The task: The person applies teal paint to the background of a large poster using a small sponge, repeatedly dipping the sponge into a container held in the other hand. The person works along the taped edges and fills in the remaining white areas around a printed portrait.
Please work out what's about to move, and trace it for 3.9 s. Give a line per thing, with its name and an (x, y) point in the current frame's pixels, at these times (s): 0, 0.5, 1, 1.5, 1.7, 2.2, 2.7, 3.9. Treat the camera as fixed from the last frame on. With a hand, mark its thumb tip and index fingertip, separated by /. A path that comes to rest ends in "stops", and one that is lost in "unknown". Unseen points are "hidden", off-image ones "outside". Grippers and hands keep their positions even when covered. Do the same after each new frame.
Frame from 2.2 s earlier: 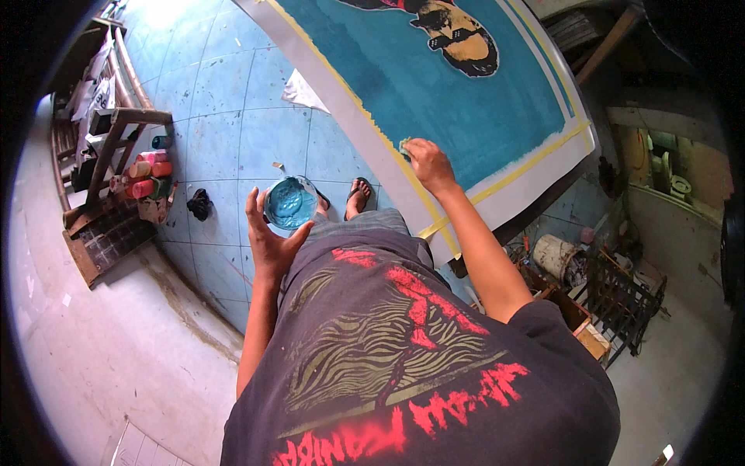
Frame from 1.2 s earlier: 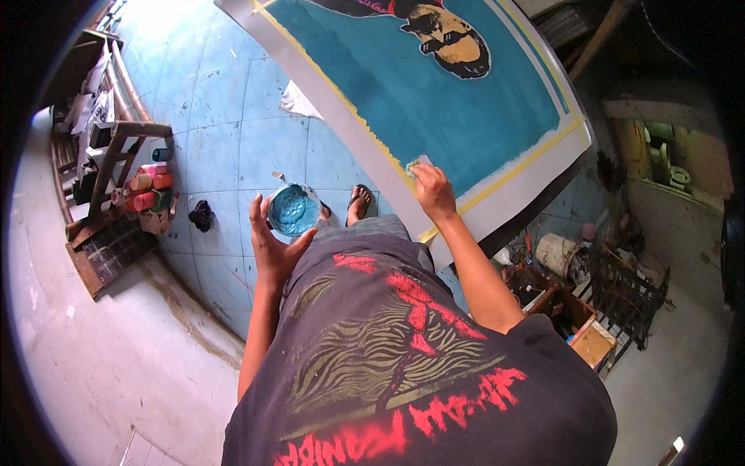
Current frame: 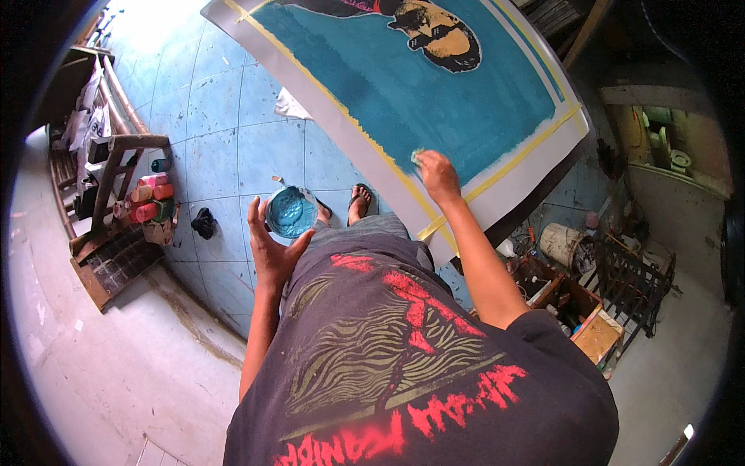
small paint-stained sponge: (417, 156) (410, 150) (395, 108) (382, 102) (372, 101) (368, 117) (414, 156) (398, 155)
right hand: (424, 161)/(418, 155) (415, 152)/(410, 145) (399, 110)/(395, 105) (385, 110)/(381, 105) (376, 108)/(373, 104) (374, 122)/(371, 119) (417, 161)/(413, 156) (405, 160)/(401, 153)

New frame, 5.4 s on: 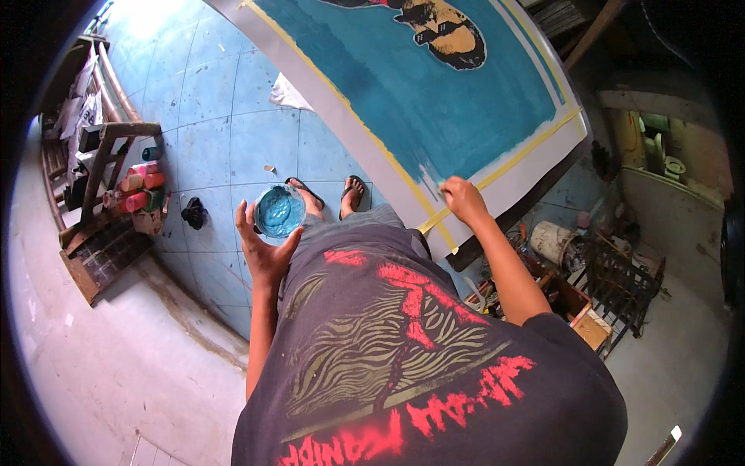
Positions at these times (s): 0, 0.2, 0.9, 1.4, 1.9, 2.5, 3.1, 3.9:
round container of teal paint: (279, 211) (279, 210) (276, 210) (274, 207) (276, 206) (276, 205) (283, 208) (280, 246)
small paint-stained sponge: (442, 186) (425, 146) (403, 128) (350, 66) (396, 104) (440, 178) (441, 187) (484, 180)
left hand: (300, 228)/(242, 200) (301, 225)/(242, 196) (298, 223)/(240, 203) (297, 220)/(239, 200) (297, 220)/(241, 201) (298, 220)/(240, 197) (303, 225)/(247, 194) (302, 261)/(249, 235)
right hand: (446, 190)/(442, 187) (431, 150)/(426, 145) (408, 132)/(404, 129) (354, 72)/(350, 68) (400, 108)/(396, 105) (445, 180)/(440, 177) (445, 191)/(440, 187) (490, 188)/(490, 180)

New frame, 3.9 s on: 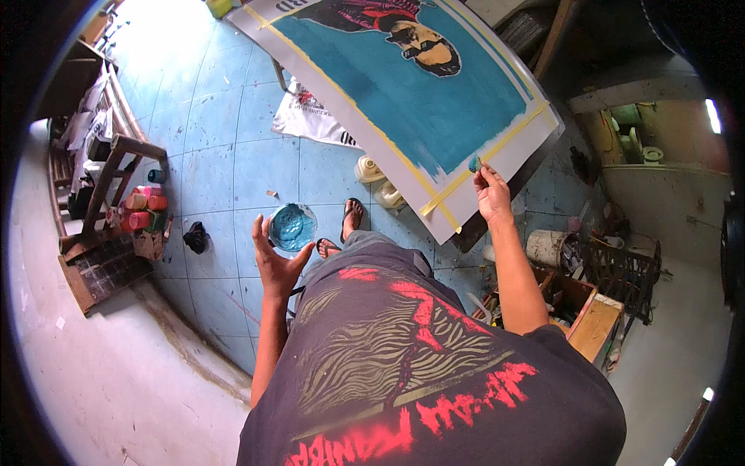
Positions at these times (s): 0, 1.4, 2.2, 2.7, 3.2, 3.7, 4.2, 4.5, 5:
round container of teal paint: (291, 227) hidden (347, 233) (353, 236) (351, 245) stops
small paint-stained sponge: (475, 164) (408, 184) (434, 163) (425, 165) (413, 144) (407, 142) (423, 160) (418, 148) (426, 167)
right hand: (482, 170)/(481, 164) (420, 195)/(417, 184) (440, 169)/(438, 162) (431, 172)/(428, 166) (417, 151)/(414, 146) (412, 143)/(409, 139) (427, 166)/(424, 162) (425, 154)/(421, 148) (431, 167)/(428, 162)

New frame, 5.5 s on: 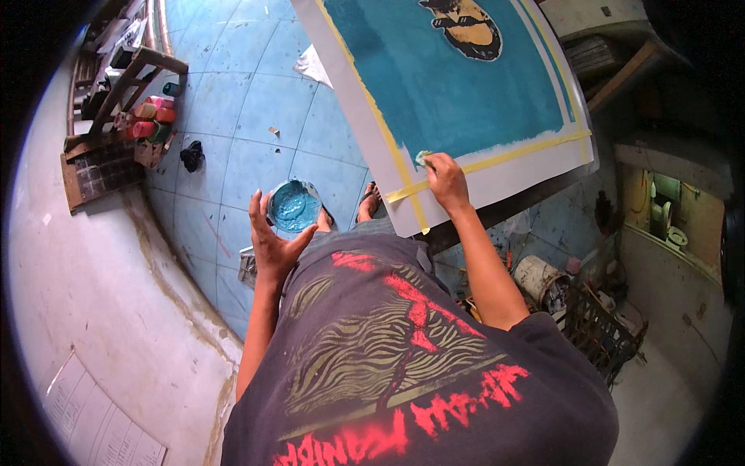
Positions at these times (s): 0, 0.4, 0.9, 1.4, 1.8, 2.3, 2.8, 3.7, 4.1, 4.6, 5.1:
small paint-stained sponge: (423, 157) (407, 138) (401, 137) (401, 127) (401, 133) (408, 149) (414, 165) (419, 169) (419, 170) (412, 173) (414, 168)
right hand: (428, 166)/(425, 158) (410, 149)/(408, 142) (406, 143)/(403, 138) (405, 133)/(403, 129) (405, 137)/(402, 134) (412, 159)/(410, 154) (417, 174)/(415, 168) (425, 182)/(421, 176) (427, 181)/(422, 177) (422, 182)/(415, 176) (423, 180)/(415, 174)

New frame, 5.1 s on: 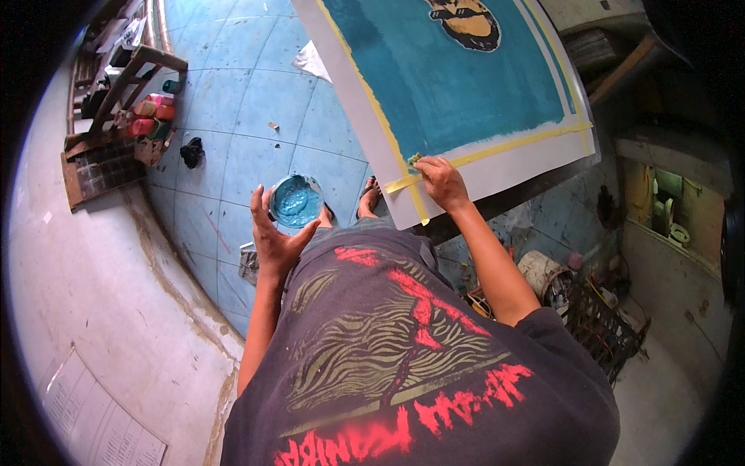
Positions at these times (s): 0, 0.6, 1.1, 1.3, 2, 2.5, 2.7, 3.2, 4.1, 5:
small paint-stained sponge: (414, 161) (412, 162) (421, 154) (423, 151) (418, 116) (422, 142) (425, 148) (422, 145) (425, 163) (432, 141)
right hand: (424, 173)/(416, 167) (426, 167)/(418, 164) (429, 159)/(426, 153) (428, 154)/(426, 149) (423, 126)/(420, 122) (428, 138)/(425, 135) (432, 149)/(428, 144) (426, 155)/(422, 151) (434, 170)/(427, 164) (435, 150)/(433, 142)

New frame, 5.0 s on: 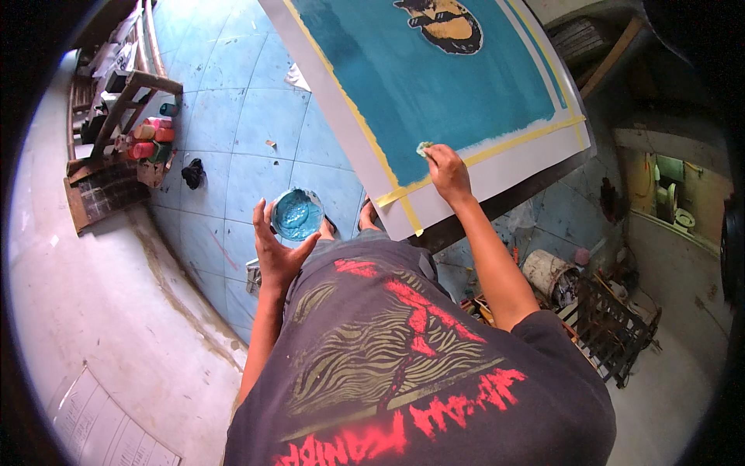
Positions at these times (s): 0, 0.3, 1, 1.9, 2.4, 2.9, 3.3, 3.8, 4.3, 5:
round container of teal paint: (297, 216) (294, 218) (296, 217) (265, 162) (260, 150) (328, 190) (377, 261) (416, 288) (472, 279) (508, 290)
small paint-stained sponge: (424, 149) (394, 118) (399, 128) (430, 197) (446, 253) (423, 330) (443, 353) (462, 366) (497, 368) (561, 328)
left hand: (316, 236)/(261, 199) (315, 237)/(259, 203) (316, 235)/(259, 203) (280, 188)/(243, 139) (261, 174)/(246, 121) (318, 213)/(328, 152) (365, 283)/(378, 228) (401, 306)/(429, 260) (453, 292)/(486, 256) (496, 307)/(514, 267)
right hand: (427, 157)/(425, 150) (400, 127)/(396, 121) (404, 138)/(401, 132) (433, 204)/(434, 198) (446, 268)/(442, 265) (420, 341)/(420, 335) (438, 363)/(438, 359) (454, 375)/(456, 371) (489, 376)/(493, 371) (557, 336)/(557, 332)

